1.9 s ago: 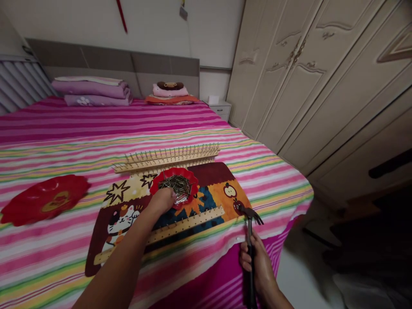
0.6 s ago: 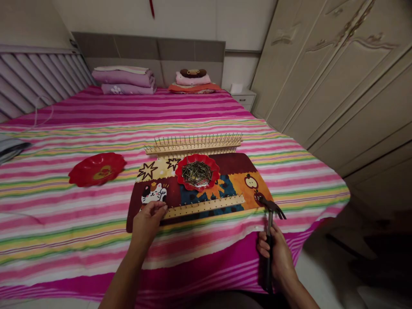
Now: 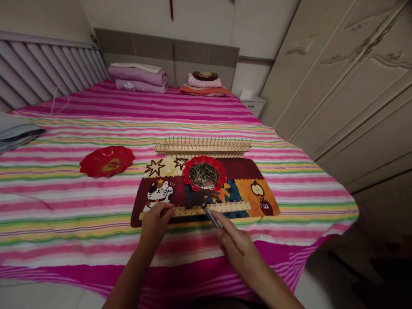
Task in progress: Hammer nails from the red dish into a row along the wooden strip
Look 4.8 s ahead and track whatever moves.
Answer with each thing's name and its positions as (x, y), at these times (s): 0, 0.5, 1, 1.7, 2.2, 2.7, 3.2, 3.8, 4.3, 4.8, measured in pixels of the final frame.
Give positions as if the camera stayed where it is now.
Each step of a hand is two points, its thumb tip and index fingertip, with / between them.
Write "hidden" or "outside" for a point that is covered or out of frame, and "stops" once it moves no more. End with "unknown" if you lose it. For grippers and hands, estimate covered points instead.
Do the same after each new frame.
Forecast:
claw hammer with black handle: (213, 219) (191, 212) (287, 242) (284, 241) (281, 244) (280, 246) (280, 248) (272, 233) (179, 218) (200, 235)
small metal nail: hidden hidden hidden hidden (174, 187) (168, 205) (168, 205) (168, 208) hidden hidden
left hand: (172, 208)/(173, 208) (170, 208)/(172, 210) (193, 191)/(194, 190) (211, 179)/(211, 184) (179, 193)/(173, 184) (170, 209)/(167, 204) (172, 207)/(168, 205) (169, 209)/(168, 211) (164, 211)/(165, 215) (166, 213)/(165, 205)
right hand: (219, 230)/(210, 211) (201, 227)/(190, 204) (285, 237)/(285, 231) (285, 239)/(282, 232) (278, 243)/(278, 238) (277, 244)/(278, 243) (277, 243)/(279, 244) (270, 238)/(269, 223) (187, 229)/(175, 208) (211, 248)/(196, 223)

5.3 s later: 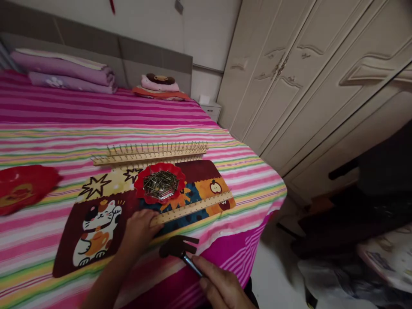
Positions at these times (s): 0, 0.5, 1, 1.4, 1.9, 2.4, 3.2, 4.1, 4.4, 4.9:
claw hammer with black handle: (192, 265) (227, 246) (225, 245) (224, 245) (226, 248) (224, 247) (186, 226) (218, 248) stops
small metal nail: hidden hidden hidden (163, 192) (161, 210) (163, 210) (162, 210) hidden hidden hidden
small metal nail: hidden hidden hidden hidden hidden hidden hidden hidden (158, 194) (145, 218)
left hand: (160, 223)/(160, 218) (162, 194)/(164, 195) (164, 192)/(165, 197) (163, 195)/(162, 193) (163, 212)/(161, 211) (163, 212)/(163, 212) (159, 215)/(163, 216) (166, 192)/(168, 196) (161, 194)/(159, 193) (142, 221)/(143, 217)
right hand: (208, 290)/(200, 259) (229, 251)/(226, 242) (228, 248)/(225, 239) (228, 249)/(225, 240) (227, 252)/(225, 241) (226, 253)/(224, 242) (193, 240)/(185, 220) (223, 254)/(217, 244) (222, 255)/(216, 246) (220, 258)/(216, 246)

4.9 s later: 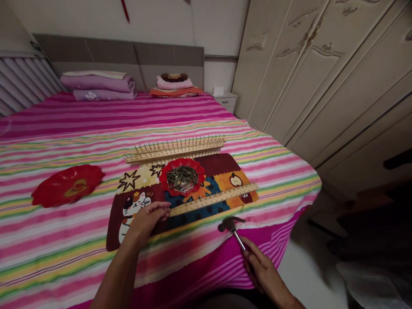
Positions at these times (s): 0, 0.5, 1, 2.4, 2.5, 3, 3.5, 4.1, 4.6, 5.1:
claw hammer with black handle: (239, 241) (239, 241) (240, 242) (196, 211) (199, 211) (219, 221) (195, 211) (236, 241) stops
small metal nail: (170, 207) (175, 202) (180, 203) (181, 207) (180, 206) (181, 206) hidden hidden hidden hidden
left hand: (168, 209)/(169, 206) (174, 203)/(175, 202) (180, 204)/(180, 201) (179, 207)/(181, 210) (179, 207)/(182, 210) (180, 206)/(183, 207) (178, 207)/(179, 213) (186, 186)/(188, 188) (185, 185)/(188, 188) (174, 195)/(172, 193)
right hand: (244, 248)/(239, 237) (243, 246)/(239, 236) (243, 246)/(239, 236) (204, 220)/(192, 202) (210, 224)/(199, 204) (228, 233)/(218, 215) (206, 224)/(195, 204) (244, 248)/(234, 237) (243, 248)/(234, 237) (241, 249)/(233, 238)

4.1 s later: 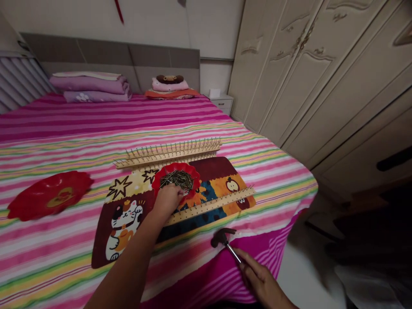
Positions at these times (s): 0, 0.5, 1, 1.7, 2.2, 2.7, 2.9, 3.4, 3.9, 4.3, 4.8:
claw hammer with black handle: (234, 254) (235, 256) (232, 255) (232, 256) (232, 257) (190, 228) (174, 226) (228, 257) (236, 252) (236, 254) (235, 257)
small metal nail: hidden hidden (164, 205) (164, 217) (165, 219) (166, 219) hidden hidden hidden hidden hidden
left hand: (180, 194)/(182, 196) (179, 193)/(183, 196) (165, 207)/(164, 203) (165, 217)/(163, 217) (164, 219)/(165, 218) (163, 221)/(166, 221) (164, 220)/(163, 227) (161, 214)/(162, 210) (170, 194)/(171, 199) (167, 194)/(170, 196) (155, 223)/(156, 217)
right hand: (242, 262)/(231, 249) (241, 262)/(231, 249) (238, 264)/(230, 249) (237, 264)/(230, 250) (237, 265)/(230, 250) (198, 243)/(187, 221) (183, 236)/(170, 215) (235, 269)/(225, 252) (242, 258)/(235, 247) (241, 260)/(235, 247) (239, 263)/(234, 249)

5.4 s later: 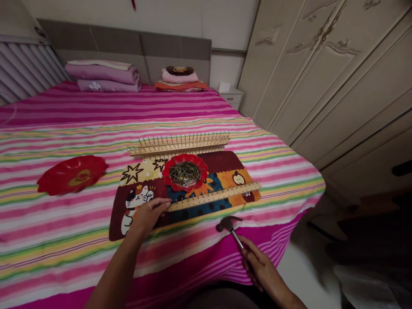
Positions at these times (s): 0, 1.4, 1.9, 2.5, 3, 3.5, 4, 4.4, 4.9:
claw hammer with black handle: (238, 241) hidden hidden (255, 252) (271, 247) (268, 230) (275, 231) (281, 234) (279, 234)
wooden strip with rows of holes: (214, 196) (205, 198) (173, 205) stops
small metal nail: hidden hidden hidden hidden hidden hidden (223, 172) (238, 186) (239, 186)
left hand: (171, 202)/(172, 202) (165, 213)/(166, 208) unknown

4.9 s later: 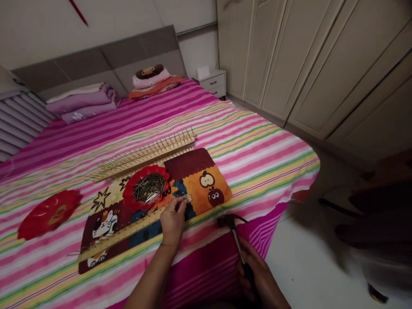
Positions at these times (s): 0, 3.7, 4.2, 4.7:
claw hammer with black handle: (238, 245) (227, 250) (224, 248) (180, 211)
small metal nail: (186, 199) (177, 203) stops
left hand: (185, 200)/(185, 199) (177, 204)/(176, 204) (176, 204)/(178, 204) (174, 205)/(177, 208)
right hand: (240, 247)/(238, 236) (228, 255)/(226, 241) (226, 255)/(226, 239) (189, 229)/(182, 207)

